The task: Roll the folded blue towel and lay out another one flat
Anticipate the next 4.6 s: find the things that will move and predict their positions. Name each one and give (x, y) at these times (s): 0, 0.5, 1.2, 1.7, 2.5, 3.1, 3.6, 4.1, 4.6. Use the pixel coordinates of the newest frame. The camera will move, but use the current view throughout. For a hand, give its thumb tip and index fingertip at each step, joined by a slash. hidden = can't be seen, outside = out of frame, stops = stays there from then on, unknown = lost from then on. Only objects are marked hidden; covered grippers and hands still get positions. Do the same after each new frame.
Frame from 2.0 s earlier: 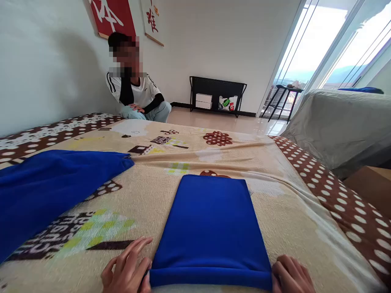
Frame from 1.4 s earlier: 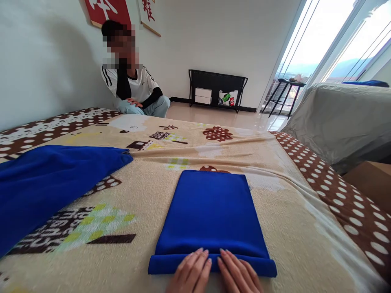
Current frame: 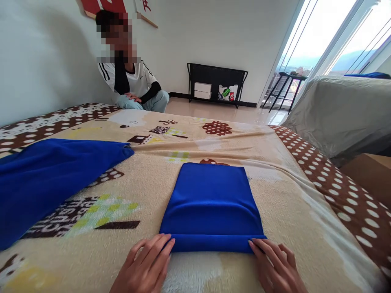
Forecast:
blue towel: (213, 209) (212, 211) (212, 209) (211, 210) (212, 209) (210, 217) stops
left hand: (165, 254)/(178, 240) (159, 239)/(170, 242) (195, 241)/(201, 220) (204, 229)/(212, 210) (166, 240)/(179, 229) (178, 236)/(190, 226) (191, 245)/(204, 226) (208, 235)/(216, 217) (165, 234)/(175, 219)
right hand: (264, 260)/(249, 244) (262, 245)/(253, 244) (226, 242)/(221, 222) (224, 232)/(217, 213) (257, 239)/(247, 231) (250, 242)/(237, 226) (232, 252)/(218, 232) (225, 235)/(215, 218) (257, 236)/(248, 222)

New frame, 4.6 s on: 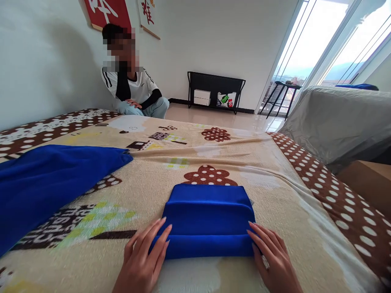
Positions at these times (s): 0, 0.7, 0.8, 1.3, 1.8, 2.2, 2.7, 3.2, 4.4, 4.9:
blue towel: (209, 224) (208, 234) (207, 239) (207, 233) (207, 232) (207, 231) (209, 230) (208, 226) (207, 237) (207, 224)
left hand: (163, 243)/(173, 227) (152, 254)/(168, 243) (151, 259)/(168, 248) (175, 252)/(178, 231) (183, 244)/(184, 223) (177, 235)/(176, 215) (181, 221)/(178, 202) (164, 249)/(181, 236) (180, 236)/(182, 217) (162, 230)/(174, 222)
right hand: (256, 246)/(247, 231) (264, 257)/(251, 246) (264, 262)/(251, 252) (241, 251)/(245, 229) (235, 241)/(236, 223) (239, 232)/(238, 214) (244, 219)/(243, 204) (255, 247)/(242, 235) (240, 240)/(238, 219) (251, 230)/(240, 220)

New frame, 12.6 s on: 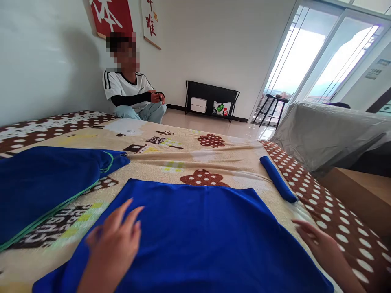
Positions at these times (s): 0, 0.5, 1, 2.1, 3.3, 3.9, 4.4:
blue towel: (195, 240) (193, 237) (201, 224) (198, 224) (196, 224) (196, 226) (196, 222)
right hand: (309, 241)/(305, 235) (248, 198)/(247, 197) (269, 180)/(273, 184) (222, 192)/(223, 182) (256, 261)/(260, 237) (287, 264)/(282, 240) (231, 204)/(227, 193)

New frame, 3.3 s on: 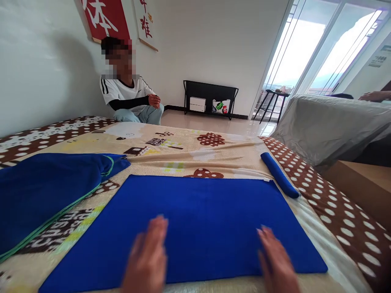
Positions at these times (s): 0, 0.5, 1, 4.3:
blue towel: (199, 224) (199, 225) (199, 222) (248, 182)
left hand: (180, 248)/(187, 222) (118, 263)/(113, 238) (188, 199)/(190, 186) (131, 99)/(126, 89)
right hand: (259, 259)/(261, 235) (291, 261)/(285, 237) (232, 202)/(228, 191) (389, 145)/(348, 129)

